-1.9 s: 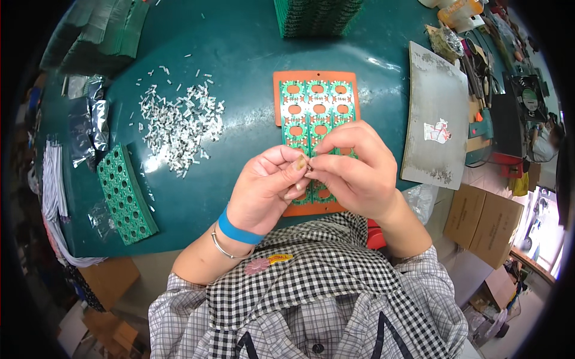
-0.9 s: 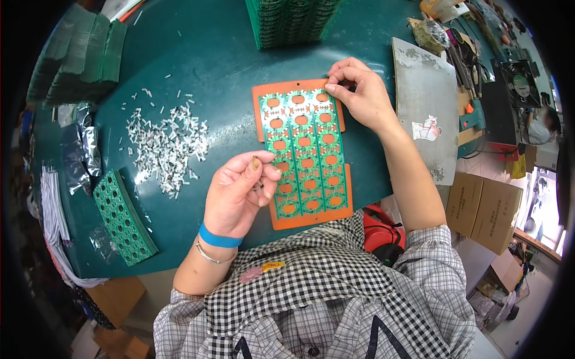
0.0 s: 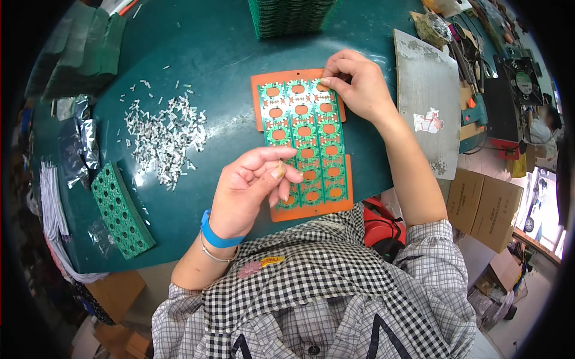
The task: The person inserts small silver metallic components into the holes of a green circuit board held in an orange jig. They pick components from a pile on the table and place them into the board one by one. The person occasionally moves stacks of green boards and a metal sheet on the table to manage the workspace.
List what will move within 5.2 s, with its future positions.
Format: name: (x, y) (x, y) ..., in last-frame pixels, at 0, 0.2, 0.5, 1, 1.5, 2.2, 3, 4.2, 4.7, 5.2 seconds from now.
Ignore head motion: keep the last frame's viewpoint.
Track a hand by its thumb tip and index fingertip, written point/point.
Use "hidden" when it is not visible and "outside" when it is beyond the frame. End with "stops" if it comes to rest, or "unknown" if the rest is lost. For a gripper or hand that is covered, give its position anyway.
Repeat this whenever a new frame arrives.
left hand: (280, 167)/(291, 148) (283, 170)/(281, 134) (293, 177)/(287, 134) (278, 174)/(288, 166) (280, 175)/(287, 169) (271, 167)/(275, 163) (251, 163)/(266, 151) (276, 168)/(289, 139) (226, 166)/(219, 123) (240, 173)/(238, 135)
right hand: (327, 82)/(330, 77) (324, 100)/(327, 93) (299, 172)/(305, 169) (338, 98)/(341, 94) (336, 97)/(339, 94) (313, 153)/(315, 138) (341, 118)/(346, 115) (292, 176)/(291, 167) (347, 141)/(349, 136) (343, 139)/(344, 133)

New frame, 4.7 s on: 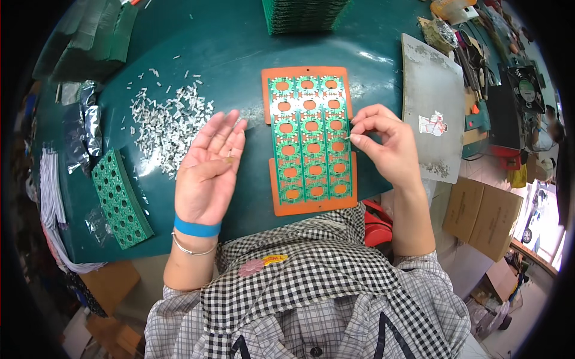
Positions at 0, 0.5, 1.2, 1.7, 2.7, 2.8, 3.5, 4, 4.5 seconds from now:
small silver component: hidden hidden hidden hidden (310, 164) (329, 153) (344, 158) hidden hidden
left hand: (231, 156)/(226, 114) (245, 164)/(245, 127) (247, 171)/(245, 123) (265, 184)/(259, 116) (298, 179)/(296, 176) (296, 181)/(296, 178) (268, 170)/(270, 151) (272, 173)/(283, 160) (292, 178)/(301, 175)
right hand: (353, 138)/(354, 133) (348, 136)/(349, 131) (346, 135)/(346, 132) (322, 165)/(324, 150) (317, 161)/(323, 157) (332, 152)/(337, 148) (348, 158)/(352, 153) (343, 159)/(349, 153) (328, 189)/(329, 179)

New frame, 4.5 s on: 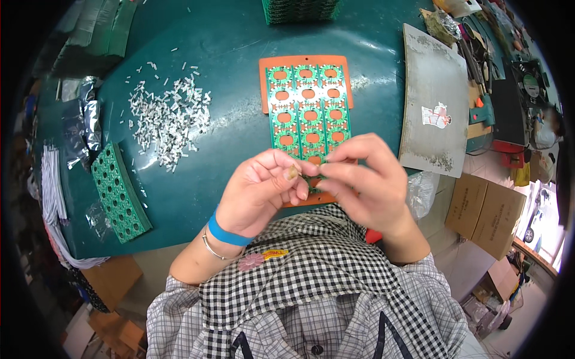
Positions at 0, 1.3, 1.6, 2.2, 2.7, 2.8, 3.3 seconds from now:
left hand: (291, 168)/(300, 165) (260, 159)/(265, 156) stops
right hand: (328, 180)/(329, 169) (348, 171)/(354, 168) (350, 172)/(355, 168) (345, 178)/(351, 175) (349, 168)/(353, 163) (350, 169)/(354, 163) (348, 171)/(351, 167)

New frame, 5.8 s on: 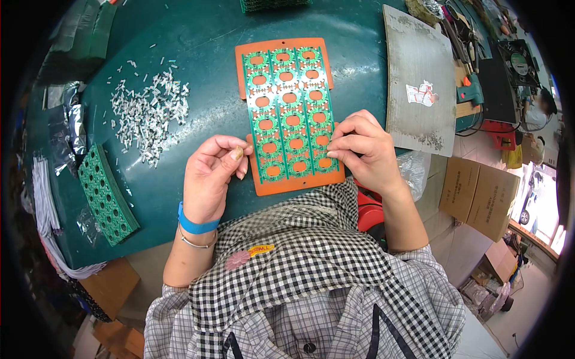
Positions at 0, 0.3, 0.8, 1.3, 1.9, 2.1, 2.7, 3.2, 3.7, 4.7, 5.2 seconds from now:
green circuit board: (290, 109) (290, 109) (290, 109) (290, 109) (290, 109) (290, 109) (290, 109) (290, 109) (290, 109) (292, 112) outside
gray metal sheet with sticker: (420, 80) (420, 80) (420, 80) (417, 80) (405, 90) (303, 120) (285, 118) (286, 124) (398, 87) (386, 85) (386, 85)
left hand: (238, 149)/(243, 146) (237, 149)/(243, 145) (237, 149)/(244, 145) (238, 146)/(244, 143) (248, 142)/(253, 127) (250, 143)/(238, 105) (230, 140)/(211, 101) (233, 147)/(213, 109) (237, 142)/(235, 119) (251, 135)/(244, 130) outside
right hand: (332, 153)/(334, 148) (332, 153)/(334, 148) (333, 159)/(332, 152) (444, 118)/(456, 114) (445, 148)/(445, 132) (378, 154)/(378, 131) (344, 118)/(356, 95) (350, 120)/(357, 97) (444, 107)/(443, 95) (334, 130)/(337, 124) outside

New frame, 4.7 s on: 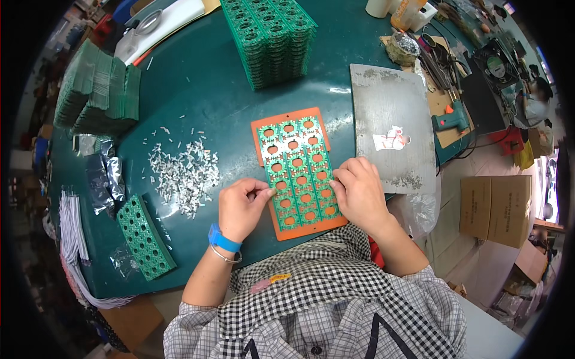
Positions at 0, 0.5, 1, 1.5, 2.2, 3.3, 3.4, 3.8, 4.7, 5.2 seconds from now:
green circuit board: (300, 172) (305, 63) (267, 13) (265, 13) (268, 18) outside outside outside outside outside
tall stack of green circuit boards: (271, 44) (271, 44) (271, 44) (271, 44) (271, 44) (305, 14) (312, 13) (314, 11) (318, 8) (318, 8)
left hand: (270, 193)/(265, 189) (256, 79)/(254, 83) (230, 18)/(228, 25) (229, 20)/(227, 26) (208, 37)/(214, 44) (258, 10)/(286, 8) (266, 7)/(291, 6) (272, 5)/(296, 5) (204, 105)/(208, 90) (139, 249)/(127, 248)
right hand: (336, 182)/(338, 177) (356, 65)/(351, 59) (301, 7)/(302, 8) (300, 7)/(303, 6) (320, 10)/(308, 18) outside/(309, 7) outside/(315, 6) outside/(319, 2) (383, 29)/(369, 33) (371, 149)/(361, 122)

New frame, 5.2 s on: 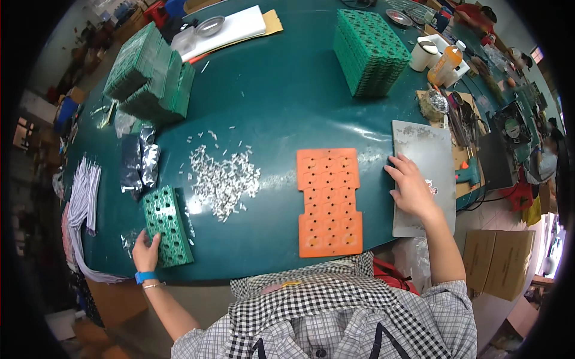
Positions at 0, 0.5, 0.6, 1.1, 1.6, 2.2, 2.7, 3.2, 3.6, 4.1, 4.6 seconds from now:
green circuit board: (165, 226) (153, 226) (147, 222) (329, 207) (305, 208) (304, 209) (296, 207) stops
left hand: (152, 236)/(140, 233) (131, 234)/(133, 236) (127, 235)/(130, 235) (264, 196)/(263, 168) (230, 168)/(225, 158) (203, 163)/(205, 162) (256, 186)/(260, 183) (272, 194)/(279, 194) (266, 197)/(274, 192) (269, 197)/(274, 200) (273, 199)/(278, 200)
right hand: (390, 192)/(387, 167) (315, 216)/(330, 179) (313, 214)/(325, 176) (350, 197)/(352, 170) (330, 199)/(332, 173) (300, 201)/(296, 174) (291, 189)/(287, 175) (285, 192)/(285, 186) (290, 164)/(292, 163) stops

